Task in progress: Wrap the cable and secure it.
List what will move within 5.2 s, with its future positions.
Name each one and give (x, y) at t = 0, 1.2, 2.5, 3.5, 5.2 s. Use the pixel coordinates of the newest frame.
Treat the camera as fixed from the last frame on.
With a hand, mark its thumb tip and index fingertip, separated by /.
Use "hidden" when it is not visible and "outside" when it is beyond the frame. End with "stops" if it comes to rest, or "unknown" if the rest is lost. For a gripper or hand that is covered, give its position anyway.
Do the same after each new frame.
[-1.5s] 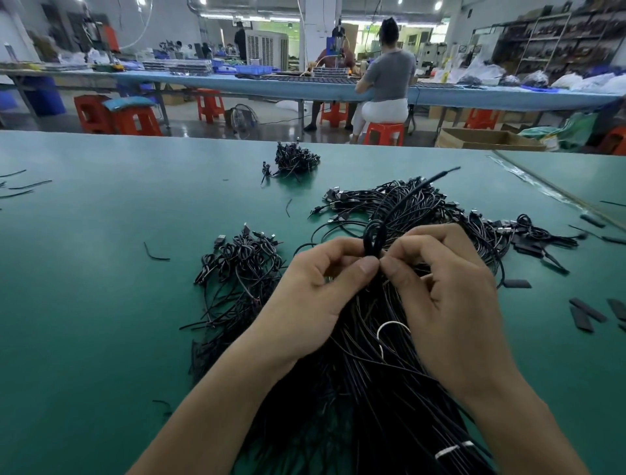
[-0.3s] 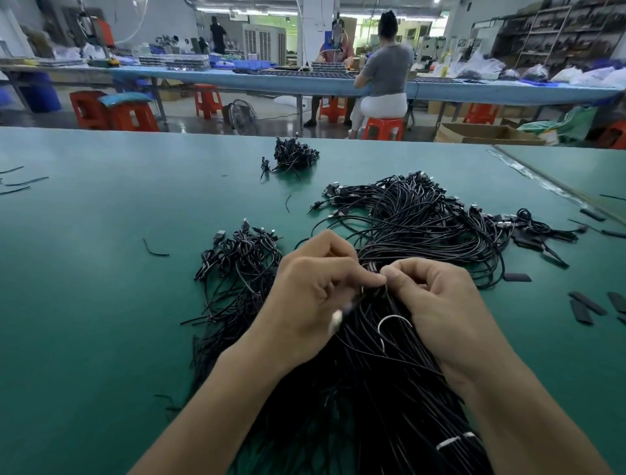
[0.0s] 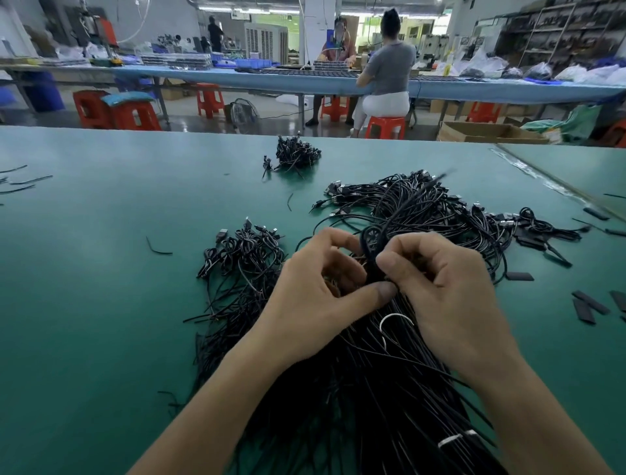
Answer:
black USB cable: (373, 260) (363, 292) (355, 264) (244, 235) hidden
left hand: (392, 292)/(372, 264) (337, 290)/(381, 285) (366, 281)/(363, 263) (262, 221)/(260, 224) (364, 240)/(379, 226)
right hand: (377, 257)/(379, 265) (377, 267)/(372, 288) (361, 274)/(359, 298) (334, 336)/(341, 323) (311, 362)/(266, 367)

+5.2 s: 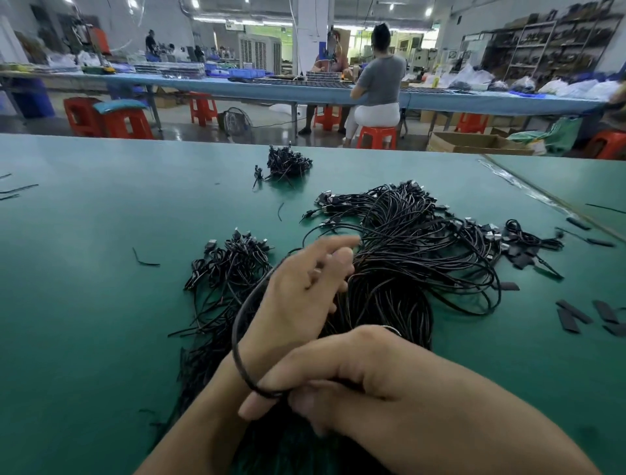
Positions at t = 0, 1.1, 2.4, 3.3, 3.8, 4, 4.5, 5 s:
black USB cable: (238, 328) (314, 297) (375, 256) (333, 295) (364, 303) (326, 282) (354, 317) (321, 279)
left hand: (351, 253)/(365, 239) (270, 219)/(263, 203) (359, 264)/(350, 283) (334, 242)/(364, 246) (382, 258)/(384, 330) (338, 221)/(388, 241) (371, 270)/(393, 337) (315, 227)/(349, 230)
right hand: (294, 379)/(247, 386) (386, 353)/(377, 382) (408, 254)/(392, 254) (334, 317)/(347, 345) (385, 268)/(380, 284) (359, 285)/(353, 318) (354, 290)/(368, 296) (332, 324)/(352, 356)

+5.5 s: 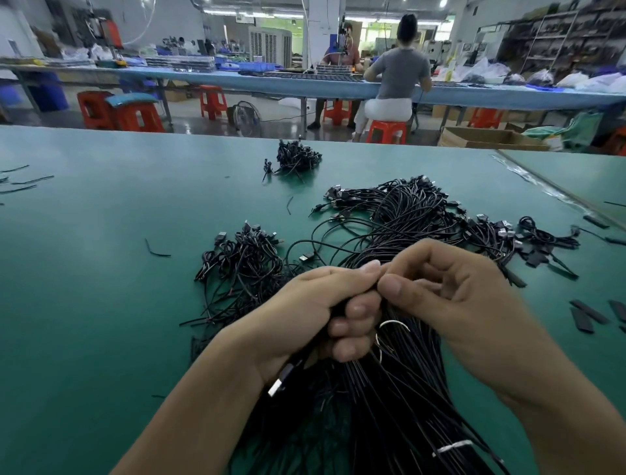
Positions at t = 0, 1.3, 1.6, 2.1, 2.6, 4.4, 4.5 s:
black USB cable: (338, 311) (344, 283) (326, 261) (343, 270) (369, 273) (345, 320) (345, 323)
left hand: (383, 263)/(360, 314) (352, 252)/(329, 301) (326, 220)/(298, 281) (340, 234)/(310, 289) (362, 235)/(333, 296) unknown
right hand: (371, 288)/(383, 287) (420, 229)/(376, 251) (322, 345)/(331, 345) (319, 334)/(330, 341) (395, 248)/(395, 242) (342, 322)/(334, 297) (343, 321)/(335, 301)

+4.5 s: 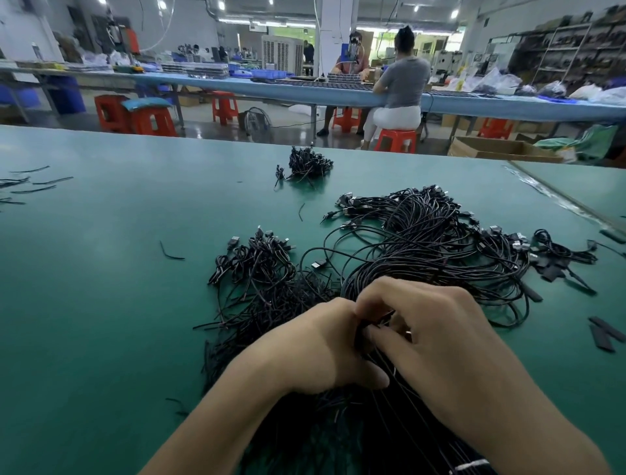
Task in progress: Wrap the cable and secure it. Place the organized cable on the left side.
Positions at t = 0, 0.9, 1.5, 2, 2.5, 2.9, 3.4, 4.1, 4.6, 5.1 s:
black USB cable: (364, 333) (393, 264) (393, 283) (387, 276) (385, 267) (388, 273) (390, 276) (389, 277) (257, 228) (269, 240)
left hand: (396, 375)/(378, 352) (392, 277)/(403, 264) (389, 269)/(396, 279) (391, 291)/(398, 280) (403, 280)/(371, 256) (398, 285)/(394, 278) (400, 290)/(390, 276) (391, 296)/(395, 267) (266, 229)/(269, 217) (318, 252)/(308, 240)
right hand: (362, 332)/(356, 312) (402, 268)/(414, 273) (392, 283)/(420, 291) (388, 286)/(418, 294) (396, 270)/(435, 285) (392, 282)/(433, 289) (387, 287)/(422, 295) (389, 298)/(404, 296) (369, 335)/(374, 323) (374, 343)/(371, 325)

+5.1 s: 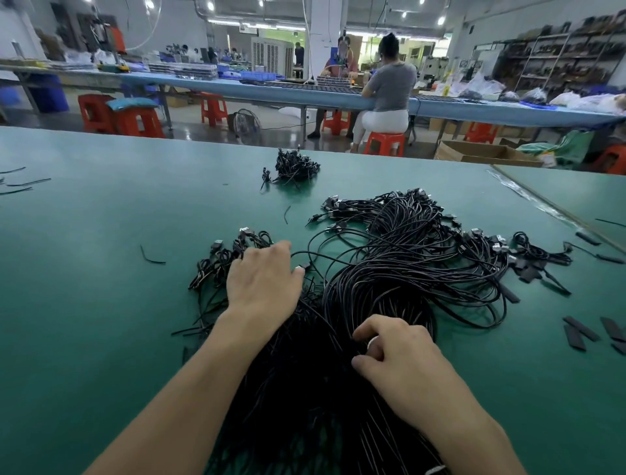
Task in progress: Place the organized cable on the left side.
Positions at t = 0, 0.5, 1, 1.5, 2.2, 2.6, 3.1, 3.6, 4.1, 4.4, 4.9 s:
black USB cable: hidden (402, 291) (337, 267) (332, 291) (323, 320) (344, 369) (361, 335) (374, 280) (374, 283) (371, 298) (379, 296)
left hand: (300, 257)/(290, 245) (398, 312)/(399, 327) (330, 267)/(332, 256) (340, 277)/(328, 224) (364, 269)/(362, 298) (408, 366)/(392, 390) (349, 255)/(375, 318) (373, 297)/(381, 295) (362, 299)/(357, 289) (375, 265)/(376, 284) (382, 263)/(397, 338)
right hand: (353, 348)/(351, 330) (407, 261)/(359, 306) (387, 303)/(408, 252) (346, 317)/(353, 325) (329, 342)/(308, 362) (387, 272)/(376, 305) (350, 293)/(316, 294) (384, 260)/(357, 304) (390, 286)/(374, 294) (361, 286)/(349, 296) (386, 280)/(390, 265)

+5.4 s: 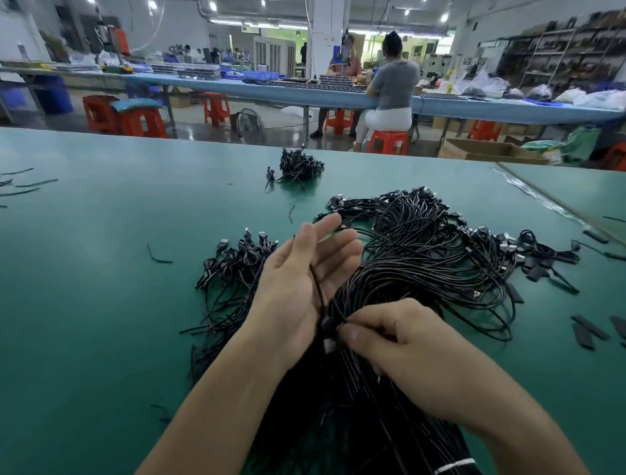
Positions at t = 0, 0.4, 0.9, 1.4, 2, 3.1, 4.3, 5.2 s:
black USB cable: (319, 292) (370, 316) (339, 285) (372, 322) (340, 290) (374, 325) (314, 258) (320, 249)
left hand: (314, 227)/(349, 225) (391, 270)/(406, 335) (338, 224)/(389, 234) (390, 284)/(413, 344) (342, 244)/(368, 259) (371, 258)/(396, 316) (306, 229)/(302, 295) (308, 223)/(302, 280)
right hand: (335, 325)/(344, 352) (385, 287)/(400, 281) (354, 301)/(363, 334) (391, 276)/(401, 282) (357, 302)/(361, 326) (373, 279)/(378, 287) (307, 375)/(302, 354) (384, 291)/(386, 304)

